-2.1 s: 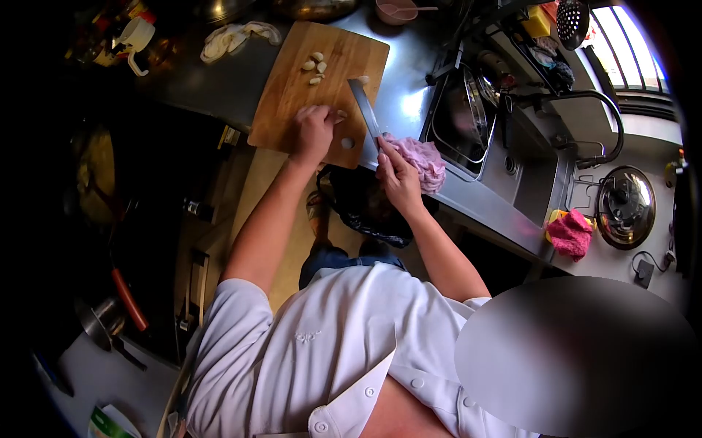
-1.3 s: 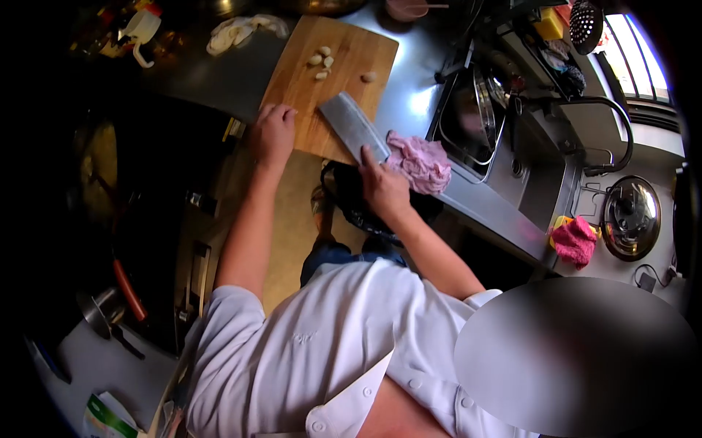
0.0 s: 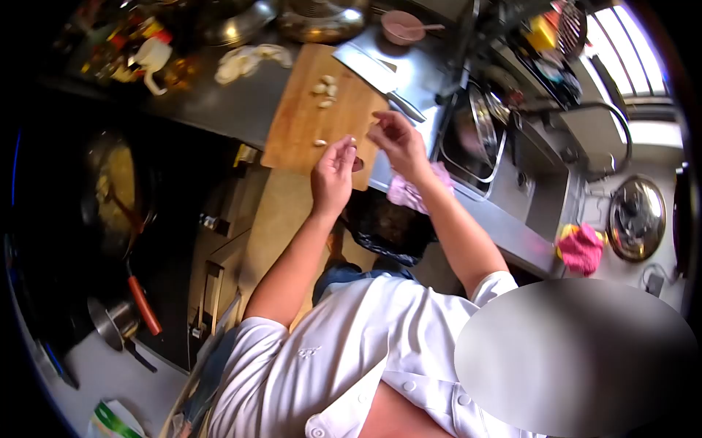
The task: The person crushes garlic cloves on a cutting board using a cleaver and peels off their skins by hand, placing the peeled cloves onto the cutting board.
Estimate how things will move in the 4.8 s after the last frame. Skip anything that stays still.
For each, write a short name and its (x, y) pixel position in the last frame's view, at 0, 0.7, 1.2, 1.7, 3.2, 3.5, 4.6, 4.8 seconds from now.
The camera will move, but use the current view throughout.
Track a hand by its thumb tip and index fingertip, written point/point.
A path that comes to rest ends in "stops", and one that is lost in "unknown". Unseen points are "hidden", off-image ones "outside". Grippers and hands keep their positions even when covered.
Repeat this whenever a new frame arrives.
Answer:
plump garlic clove: (374, 120) (434, 226) (444, 238) (432, 240) (403, 240) (403, 237) (417, 241) (418, 241)
left hand: (353, 150)/(355, 141) (430, 231)/(431, 219) (440, 245)/(442, 225) (426, 240)/(434, 230) (402, 241)/(402, 233) (401, 238)/(398, 233) (415, 244)/(414, 238) (415, 244)/(414, 238)
right hand: (372, 134)/(375, 121) (434, 227)/(428, 229) (444, 243)/(437, 245) (435, 240)/(434, 236) (417, 244)/(416, 240) (411, 242)/(409, 237) (419, 242)/(417, 241) (421, 242)/(419, 241)

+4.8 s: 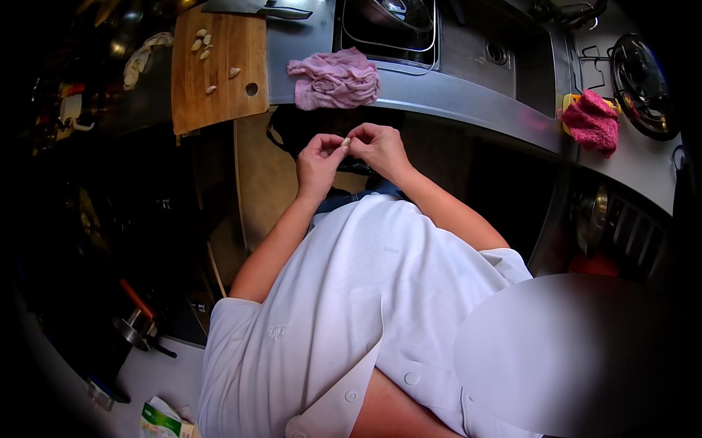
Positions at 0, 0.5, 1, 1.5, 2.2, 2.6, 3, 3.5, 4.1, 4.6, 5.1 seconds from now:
plump garlic clove: (346, 141) (346, 145) (339, 146) (341, 149) (332, 142) (289, 126) (200, 72) stops
garlic clove: (235, 71) (235, 71) (235, 71) (235, 71) (235, 71) (235, 71) (235, 71) (239, 73) (315, 111) (354, 134) (356, 138)
left hand: (344, 145)/(342, 139) (342, 145)/(346, 137) (341, 148)/(339, 142) (340, 147)/(342, 139) (335, 147)/(329, 134) (288, 127)/(282, 121) (199, 73)/(195, 71) (209, 100)/(212, 96) (310, 121)/(311, 106) (353, 138)/(353, 120) (356, 146)/(358, 130)
right hand: (349, 141)/(350, 140) (351, 142)/(349, 142) (341, 149)/(345, 142) (349, 146)/(350, 139) (346, 144)/(342, 136) (312, 100)/(304, 91) (267, 18)/(265, 3) (244, 81)/(237, 71) (310, 115)/(315, 120) (359, 135)/(361, 133) (357, 140)/(363, 142)

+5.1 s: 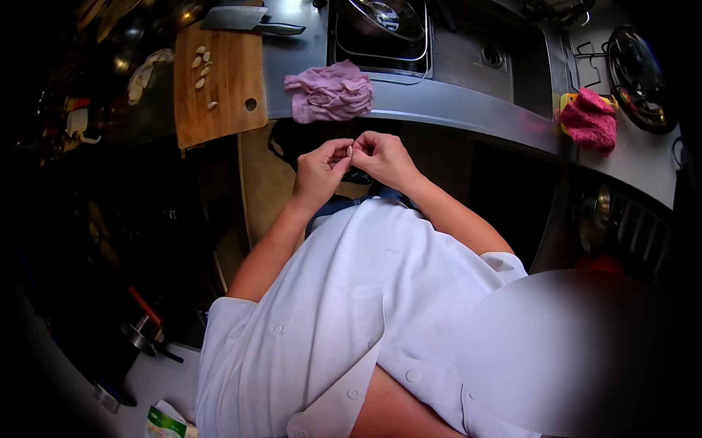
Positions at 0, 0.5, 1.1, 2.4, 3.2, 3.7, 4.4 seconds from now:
left hand: (350, 158)/(352, 142) (344, 154)/(349, 145) (332, 148)/(335, 144) (339, 152)/(342, 143) (342, 157)/(343, 148) (337, 158)/(342, 150) (333, 158)/(340, 151)
right hand: (351, 152)/(358, 153) (348, 154)/(356, 155) (344, 150)/(342, 149) (357, 148)/(351, 144) (349, 154)/(348, 153) (349, 156)/(349, 156) (349, 159)/(347, 161)

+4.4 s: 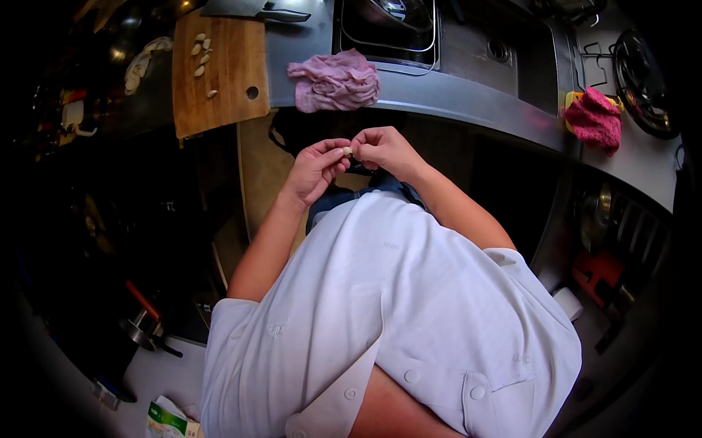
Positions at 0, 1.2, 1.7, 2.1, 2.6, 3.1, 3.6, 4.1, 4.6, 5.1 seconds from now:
garlic clove: (347, 151) (202, 75) stops
small garlic clove: (212, 93) (200, 92) (238, 105) (304, 123) (357, 137) (357, 139) (349, 137) (353, 141) (351, 143) (355, 147)
left hand: (338, 148)/(345, 142) (211, 92)/(208, 87) (250, 110)/(250, 98) (313, 129)/(313, 114) (352, 138)/(354, 125) (357, 145)/(357, 130) (341, 138)/(348, 130) (350, 144)/(355, 134) (345, 143)/(349, 133) (349, 148)/(354, 138)
right hand: (355, 150)/(353, 152) (282, 131)/(281, 127) (251, 99)/(255, 108) (316, 116)/(315, 122) (357, 136)/(362, 133) (360, 137)/(362, 138) (354, 139)/(354, 136) (355, 142)/(358, 142) (358, 144)/(356, 142) (359, 144)/(362, 143)

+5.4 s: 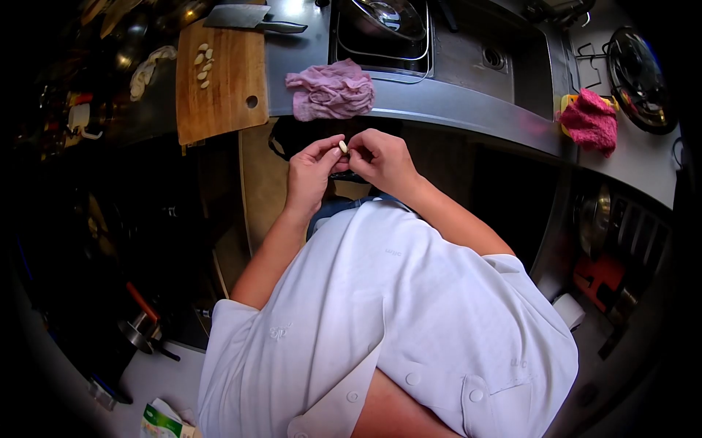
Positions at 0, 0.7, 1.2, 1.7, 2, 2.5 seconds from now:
small garlic clove: (342, 146) (329, 144) (317, 144) (261, 114) (207, 88) hidden
left hand: (339, 150)/(341, 136) (325, 147)/(336, 136) (314, 146)/(323, 140) (263, 114)/(266, 114) (213, 89)/(209, 87) (202, 69)/(199, 69)
right hand: (354, 152)/(355, 146) (365, 145)/(366, 140) (357, 154)/(355, 151) (331, 138)/(333, 136) (345, 146)/(345, 144) (315, 151)/(316, 150)

